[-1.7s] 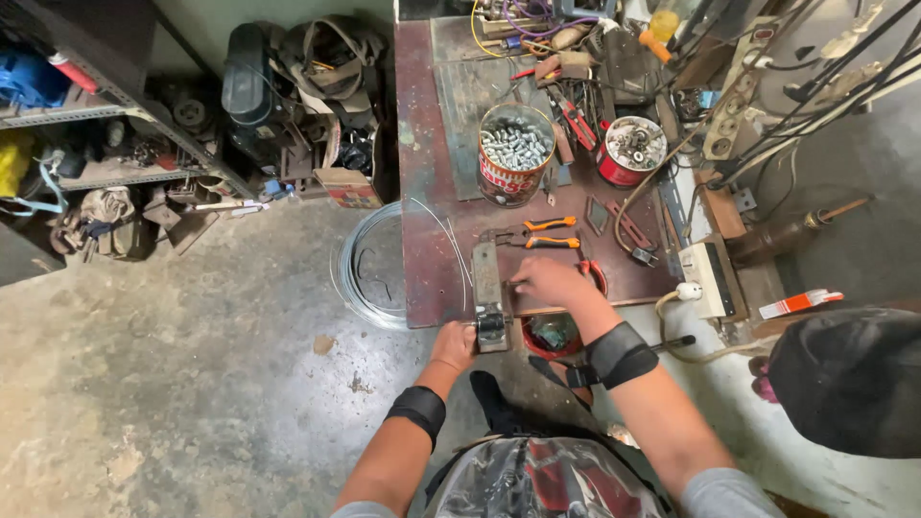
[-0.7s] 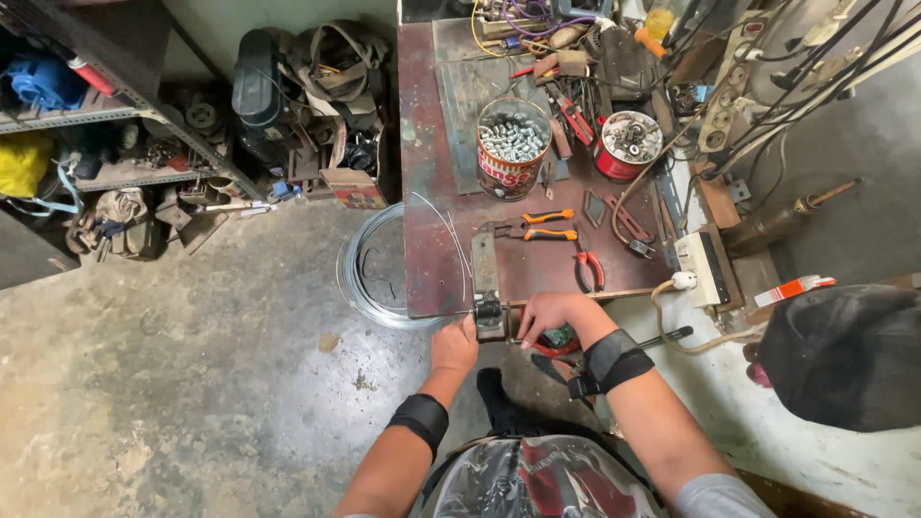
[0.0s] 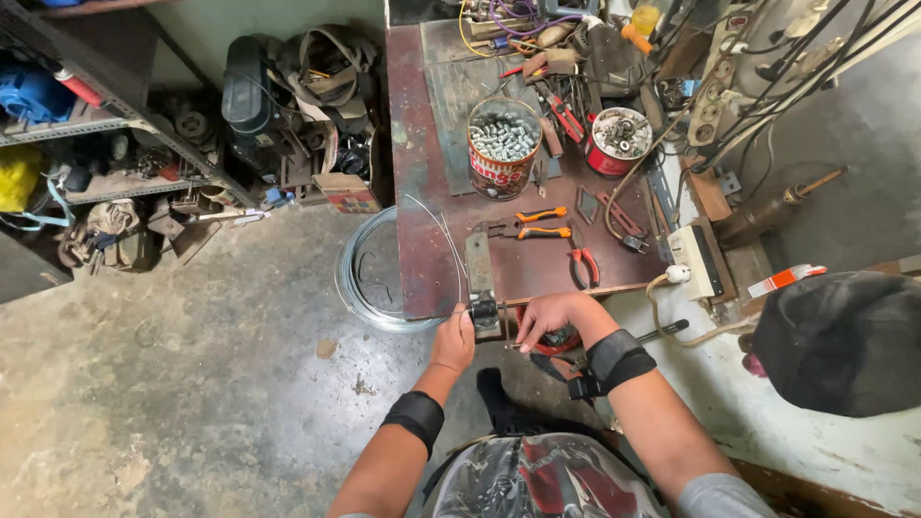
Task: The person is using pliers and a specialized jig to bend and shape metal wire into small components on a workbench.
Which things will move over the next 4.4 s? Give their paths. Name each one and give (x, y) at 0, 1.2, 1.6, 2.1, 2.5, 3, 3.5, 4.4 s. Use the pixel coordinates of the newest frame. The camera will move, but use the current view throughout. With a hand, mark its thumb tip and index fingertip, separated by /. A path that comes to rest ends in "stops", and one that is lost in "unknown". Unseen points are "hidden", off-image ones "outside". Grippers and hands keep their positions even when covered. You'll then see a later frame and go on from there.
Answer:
curved length of metal wire: (383, 322) (376, 322) (381, 323) (377, 325) (378, 325) (332, 318) (344, 280) (361, 230)
metal crank handle of the bending jig: (508, 332) (507, 326) (507, 321) (509, 316) (501, 277) (510, 310) stops
left hand: (467, 315)/(466, 305) (467, 319)/(467, 328) (466, 316)/(468, 322) (468, 316)/(468, 330) (463, 315)/(464, 328) (429, 292)/(425, 295) (450, 234)/(452, 232) (467, 213)/(462, 216)
right hand: (525, 353)/(520, 344) (517, 331)/(519, 333) (516, 330)/(520, 332) (519, 327)/(518, 326) (512, 267)/(508, 261) (521, 312)/(514, 306) (522, 246)/(519, 230) (528, 235)/(531, 234)

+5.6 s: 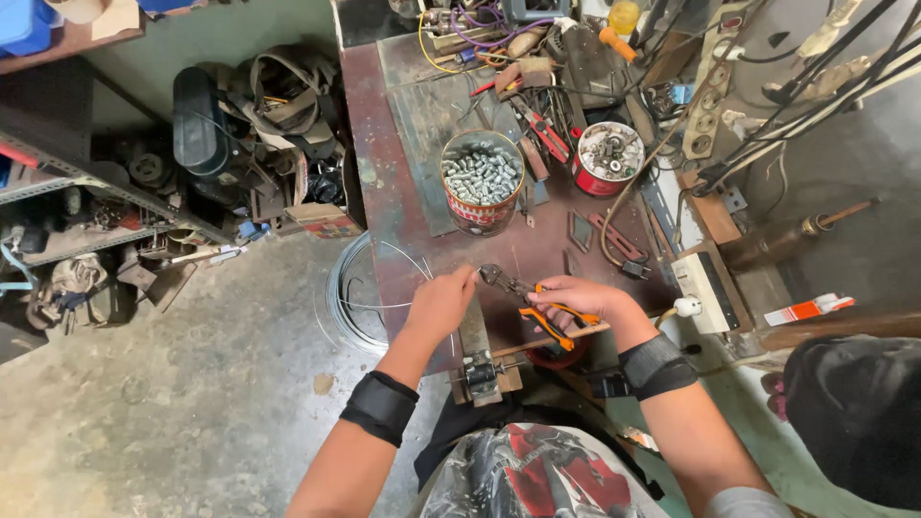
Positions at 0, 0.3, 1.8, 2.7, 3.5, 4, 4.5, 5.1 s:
orange-handled cutting pliers: (532, 304) (533, 307) (524, 301) (522, 286) (523, 288) (515, 296) (519, 311) (519, 311)
curved length of metal wire: (354, 305) (357, 309) (352, 320) (363, 307) (357, 336) (347, 357) (341, 397) (349, 397)
left hand: (473, 278)/(469, 276) (474, 284)/(471, 279) (475, 278)/(473, 277) (476, 277)/(472, 274) (466, 294)/(465, 286) (451, 318)/(453, 309) (438, 363)/(432, 360) (450, 374)/(445, 379)
right hand: (532, 296)/(539, 307) (531, 298)/(536, 311) (522, 310)/(522, 324) (518, 303)/(529, 296) (529, 312)/(546, 284) (523, 318)/(539, 287) (506, 367)/(499, 351) (510, 359)/(505, 345)

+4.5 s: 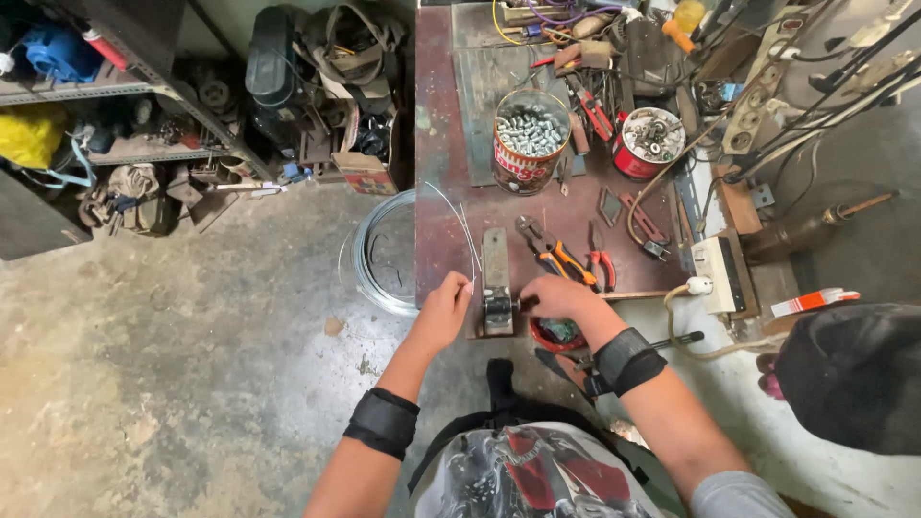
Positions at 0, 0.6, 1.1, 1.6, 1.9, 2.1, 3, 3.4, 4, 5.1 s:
curved length of metal wire: (377, 298) (380, 307) (391, 310) (391, 307) (397, 306) (397, 307) (396, 308) (392, 307) stops
metal crank handle of the bending jig: (522, 304) (523, 301) (518, 280) (520, 273) (519, 275) (519, 276) (525, 338) (525, 342) (523, 299) (522, 317)
left hand: (470, 286)/(464, 284) (476, 305)/(469, 311) (480, 308)/(483, 325) (483, 307)/(485, 322) (482, 313)/(479, 326) (483, 315)/(479, 325) (481, 308)/(477, 326) (480, 309)/(477, 299) stops
right hand: (526, 314)/(522, 299) (529, 312)/(526, 299) (524, 274)/(526, 269) (528, 268)/(527, 261) (528, 269)/(526, 261) (529, 270)/(526, 263) (532, 334)/(546, 342) (534, 340)/(539, 352) (534, 301)/(525, 291) (525, 324)/(534, 328)

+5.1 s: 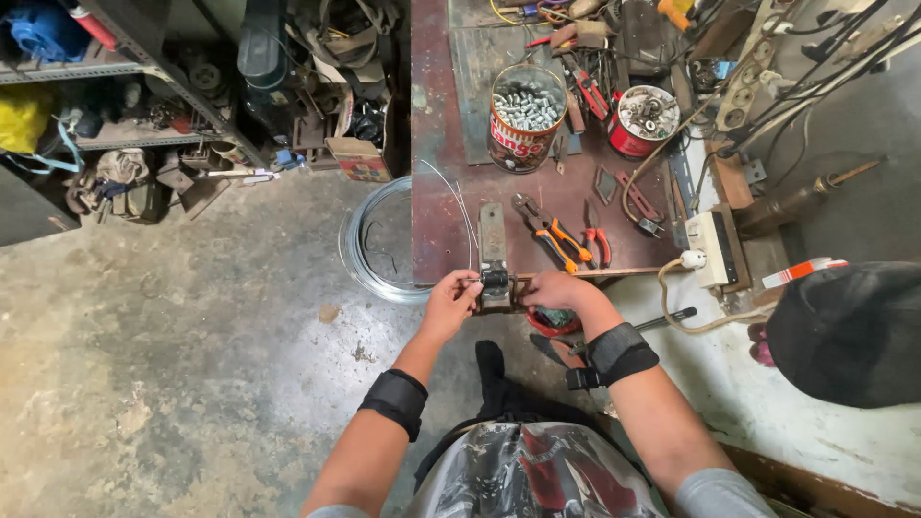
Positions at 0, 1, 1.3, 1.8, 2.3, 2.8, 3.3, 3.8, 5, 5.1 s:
orange-handled cutting pliers: (548, 233) (548, 233) (548, 233) (550, 211) (556, 198) (542, 194) (536, 197) (541, 193) (540, 207) (541, 206)
curved length of metal wire: (387, 288) (394, 287) (375, 277) (383, 208) (382, 198) (385, 187) (383, 180) (385, 177) (395, 173) (396, 176)
metal crank handle of the bending jig: (520, 294) (523, 291) (524, 276) stops
left hand: (478, 286)/(478, 278) (476, 286)/(471, 293) (449, 263)/(448, 270) (475, 208)/(473, 204) (492, 172)/(482, 180) (496, 169)/(489, 173) (495, 169)/(489, 173) (497, 168)/(489, 172) (504, 168)/(500, 170) (504, 167)/(503, 167)
right hand: (522, 303)/(531, 307) (526, 303)/(523, 299) (536, 284)/(533, 275) (546, 244)/(561, 221) (554, 217)/(551, 220) (543, 225)/(546, 217) (538, 228)/(545, 219) (536, 214)/(542, 214) (524, 216)/(534, 231) (526, 215)/(528, 235)

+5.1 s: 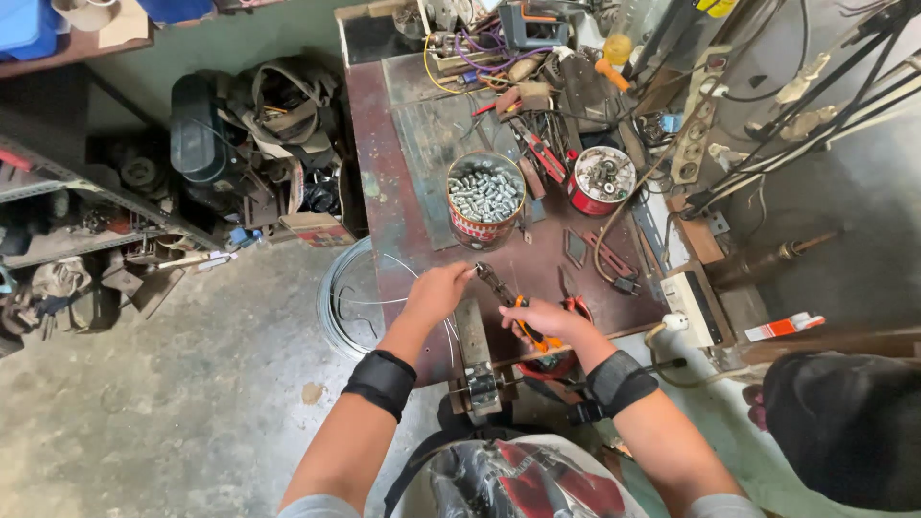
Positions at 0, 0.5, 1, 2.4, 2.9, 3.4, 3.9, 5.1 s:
orange-handled cutting pliers: (517, 307) (516, 310) (515, 293) (525, 285) (519, 309) (515, 311) (523, 326) (523, 326)
curved length of metal wire: (360, 302) (359, 307) (360, 298) (358, 315) (358, 345) (357, 384) (350, 416) (328, 417)
metal crank handle of the bending jig: (509, 381) (509, 381) (509, 381) (509, 381) (509, 381) (509, 381) (515, 384) (508, 363)
left hand: (471, 273)/(470, 270) (474, 275)/(474, 272) (473, 270)/(473, 269) (465, 276)/(463, 270) (453, 304)/(455, 296) (454, 354)/(447, 359) (459, 399)/(447, 404) (466, 429)/(445, 422)
right hand: (502, 311)/(508, 329) (505, 314)/(501, 318) (501, 308)/(517, 307) (514, 296)/(518, 281) (519, 326)/(528, 290) (519, 336)/(525, 295) (521, 393)/(522, 381) (510, 352)/(509, 344)

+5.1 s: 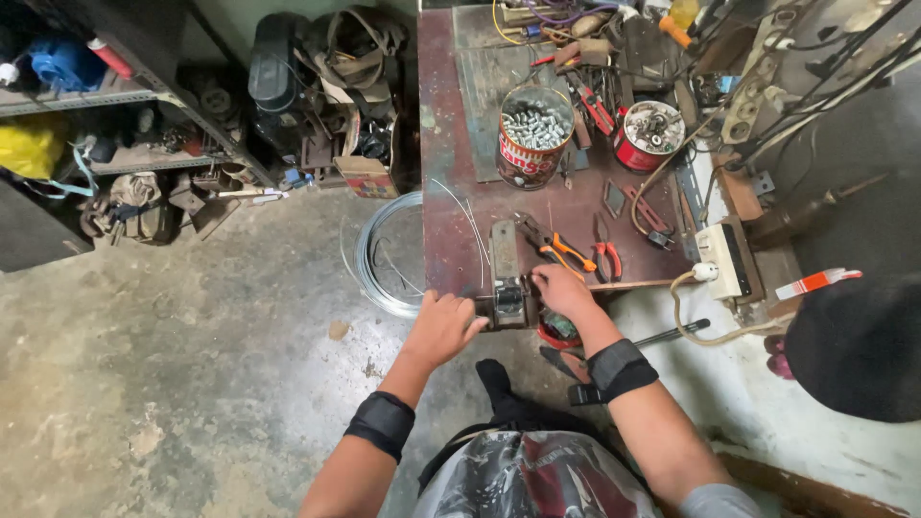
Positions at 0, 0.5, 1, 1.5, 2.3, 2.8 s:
curved length of metal wire: (363, 289) (315, 259) (292, 249) (321, 184) (372, 185) (389, 194)
left hand: (485, 324)/(466, 316) (428, 274)/(436, 258) (415, 259)/(422, 267) (422, 245)/(437, 266) (474, 291)/(477, 307) (485, 296)/(485, 314)
right hand: (535, 277)/(534, 272) (534, 276)/(535, 270) (534, 279)/(534, 273) (534, 285)/(535, 282) (539, 291)/(539, 292) (543, 292)/(533, 284)

